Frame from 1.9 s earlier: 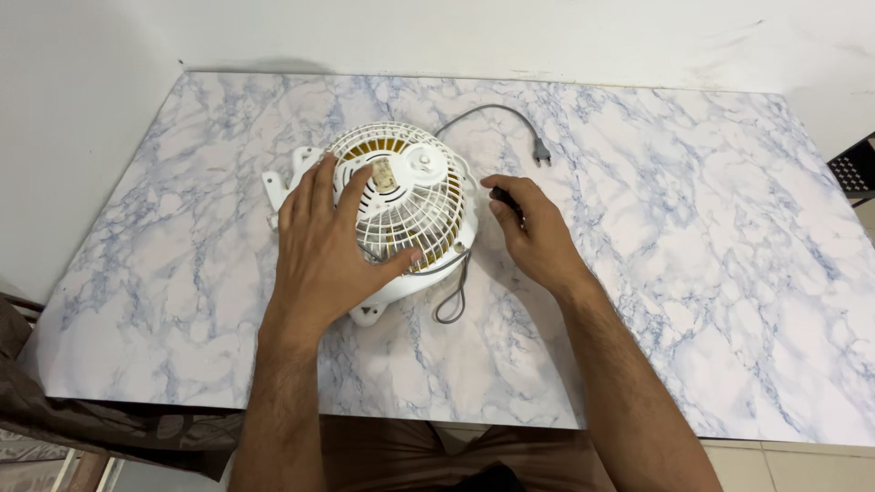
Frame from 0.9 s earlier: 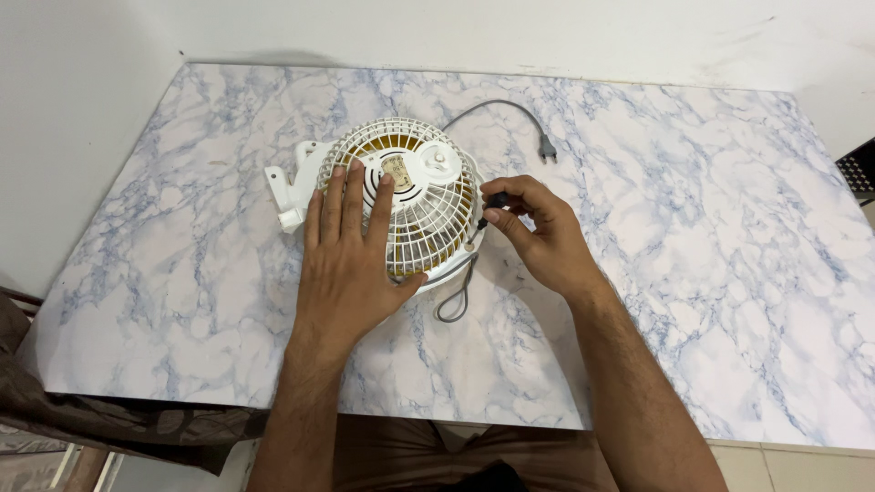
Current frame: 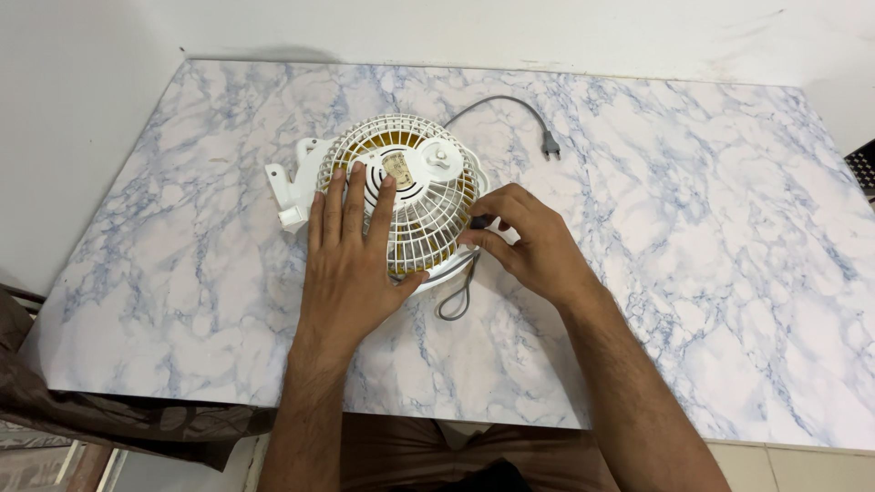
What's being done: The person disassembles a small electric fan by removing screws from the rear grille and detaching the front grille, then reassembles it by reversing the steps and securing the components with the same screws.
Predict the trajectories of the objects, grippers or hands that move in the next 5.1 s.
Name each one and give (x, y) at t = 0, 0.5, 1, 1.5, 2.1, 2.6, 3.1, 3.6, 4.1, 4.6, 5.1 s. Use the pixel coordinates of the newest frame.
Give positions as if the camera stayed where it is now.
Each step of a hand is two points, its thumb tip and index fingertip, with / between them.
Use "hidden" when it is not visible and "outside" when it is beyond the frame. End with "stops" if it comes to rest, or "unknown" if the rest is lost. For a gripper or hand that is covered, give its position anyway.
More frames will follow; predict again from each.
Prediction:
small white and yellow electric fan: (392, 202) (394, 204) (393, 204) (393, 206) (389, 204) (378, 202) (388, 200) (396, 183) (400, 205) (405, 216) (400, 215)
short black-handled screwdriver: (479, 224) (478, 224) (476, 227) (476, 232) (503, 205) (503, 210) (507, 216) (514, 219) (518, 230) (520, 244) (519, 236)
left hand: (424, 280)/(386, 178) (425, 281)/(387, 180) (425, 279)/(387, 179) (424, 278)/(388, 179) (424, 273)/(370, 201) (391, 278)/(270, 235) (386, 296)/(297, 240) (369, 281)/(298, 223) (342, 287)/(291, 222) (335, 292)/(289, 215) (401, 215)/(329, 140)
right hand: (465, 240)/(470, 216) (477, 235)/(465, 212) (471, 242)/(464, 217) (485, 235)/(463, 220) (510, 209)/(494, 180) (482, 206)/(486, 184) (478, 226)/(488, 192) (484, 232)/(491, 189) (483, 254)/(499, 184) (484, 269)/(506, 210) (479, 265)/(508, 208)

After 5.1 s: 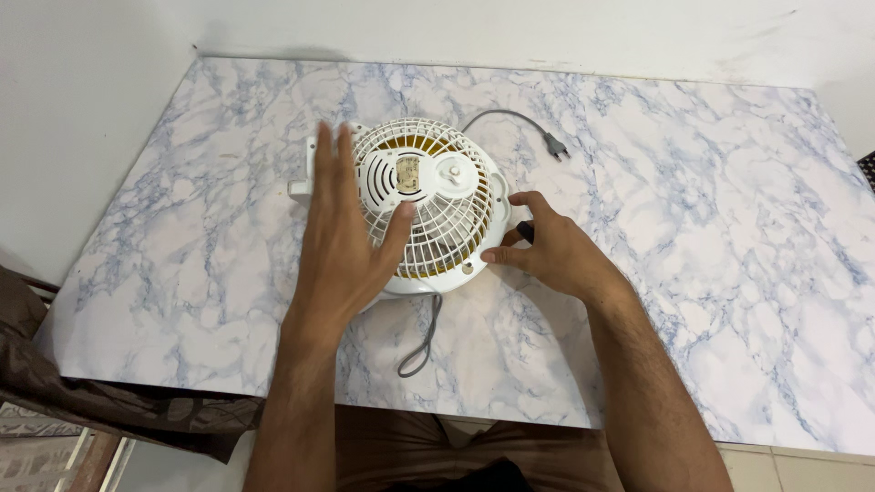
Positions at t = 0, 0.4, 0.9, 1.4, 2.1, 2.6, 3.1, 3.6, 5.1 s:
short black-handled screwdriver: (525, 231) (522, 232) (523, 233) (514, 232) (495, 259) (490, 263) (489, 257) (481, 270) hidden
left hand: (409, 207)/(340, 131) (442, 168)/(348, 115) (454, 192)/(371, 125) (452, 198)/(367, 137) (449, 204)/(365, 145) stops
right hand: (484, 259)/(514, 204) (480, 265)/(515, 213) (484, 267)/(514, 211) (510, 241)/(499, 223) (497, 271)/(493, 247) (489, 278)/(486, 253) (477, 274)/(495, 247) (478, 287)/(475, 265) (503, 287)/(459, 270)

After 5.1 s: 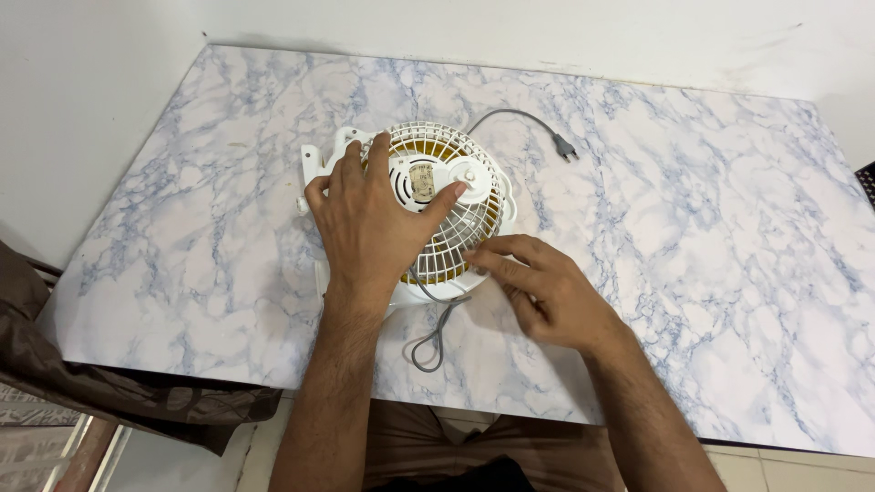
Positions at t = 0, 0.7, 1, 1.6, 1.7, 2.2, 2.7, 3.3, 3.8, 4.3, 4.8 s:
short black-handled screwdriver: hidden hidden (481, 262) (489, 260) (492, 256) (493, 255) (491, 255) (490, 256) (496, 253) (490, 256) (496, 249)
right hand: (508, 280)/(467, 261) (480, 297)/(464, 271) (505, 272)/(476, 255) (492, 271)/(480, 250) (503, 267)/(487, 247) (495, 273)/(486, 244) (491, 269)/(483, 243) (497, 270)/(490, 249) (488, 270)/(502, 264) (491, 266)/(487, 245) (496, 265)/(495, 240)

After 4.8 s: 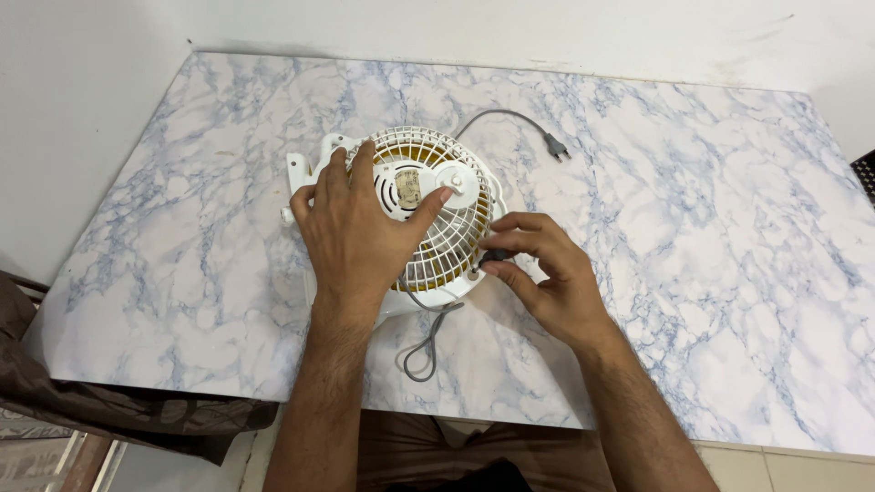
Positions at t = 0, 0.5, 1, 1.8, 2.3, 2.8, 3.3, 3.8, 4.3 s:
short black-handled screwdriver: (491, 257) (480, 263) (485, 263) (486, 261) (485, 259) (485, 261) (485, 256) (519, 239) (537, 242)
left hand: (445, 198)/(365, 147) (446, 197)/(364, 148) (446, 198)/(366, 149) (448, 198)/(368, 148) (447, 199)/(367, 148) (449, 197)/(367, 146) (449, 197)/(369, 146) (446, 195)/(371, 144) (413, 194)/(359, 150)
right hand: (490, 273)/(489, 248) (498, 273)/(475, 255) (484, 284)/(479, 255) (486, 274)/(475, 250) (495, 270)/(479, 247) (493, 273)/(478, 255) (486, 272)/(474, 247) (522, 245)/(515, 216) (516, 242)/(518, 223)

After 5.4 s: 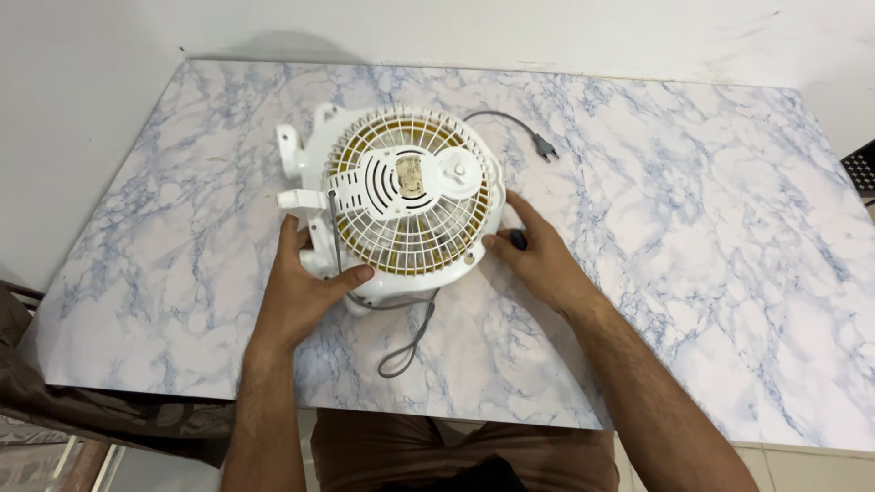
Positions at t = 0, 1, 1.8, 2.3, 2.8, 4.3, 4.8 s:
small white and yellow electric fan: (401, 200) (432, 221) (385, 171) (342, 154) (336, 179) (353, 197) (358, 193)
short black-handled screwdriver: (517, 239) hidden (529, 225) (524, 225) (467, 224) (486, 290) (515, 242)
small metal screw: hidden hidden hidden (451, 214) (446, 215) hidden (496, 284)
left hand: (371, 270)/(313, 203) (364, 259)/(335, 209) (346, 240)/(315, 189) (294, 221)/(294, 206) (281, 232)/(265, 207) (288, 238)/(281, 216) (288, 239)/(274, 206)
right hand: (484, 238)/(500, 191) (497, 234)/(512, 185) (498, 228)/(501, 168) (498, 224)/(490, 205) (451, 227)/(451, 215) (476, 295)/(474, 293) (495, 249)/(492, 236)

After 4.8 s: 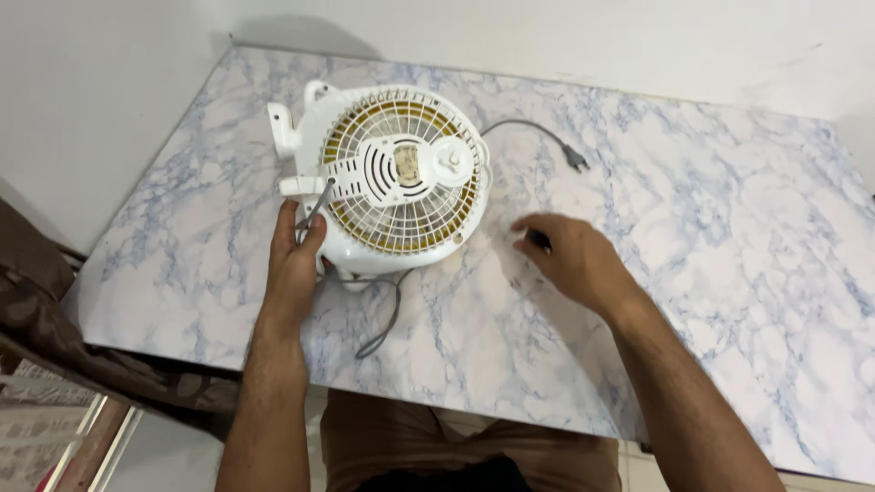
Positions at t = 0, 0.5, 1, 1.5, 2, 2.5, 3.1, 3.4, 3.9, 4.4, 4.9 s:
small white and yellow electric fan: (390, 180) (401, 202) (406, 218) (405, 212) (408, 211) stops
short black-handled screwdriver: (537, 239) (529, 208) (522, 232) (516, 237) (523, 240) (534, 209) (509, 225) (504, 235) (493, 242) (496, 244) (485, 252)
left hand: (321, 218)/(309, 186) (320, 222)/(313, 195) (323, 211)/(319, 196) (305, 197)/(242, 125) (474, 249)/(444, 193) (475, 254)/(449, 204) (475, 253)/(449, 207) (473, 252)/(449, 205) (470, 251)/(443, 201) stops
right hand: (518, 244)/(515, 232) (505, 203)/(502, 169) (500, 229)/(499, 189) (496, 237)/(496, 194) (499, 238)/(498, 192) (529, 229)/(520, 202) (508, 241)/(504, 211) (506, 252)/(496, 225) (493, 268)/(485, 231) (492, 266)/(489, 237) (483, 269)/(476, 251)

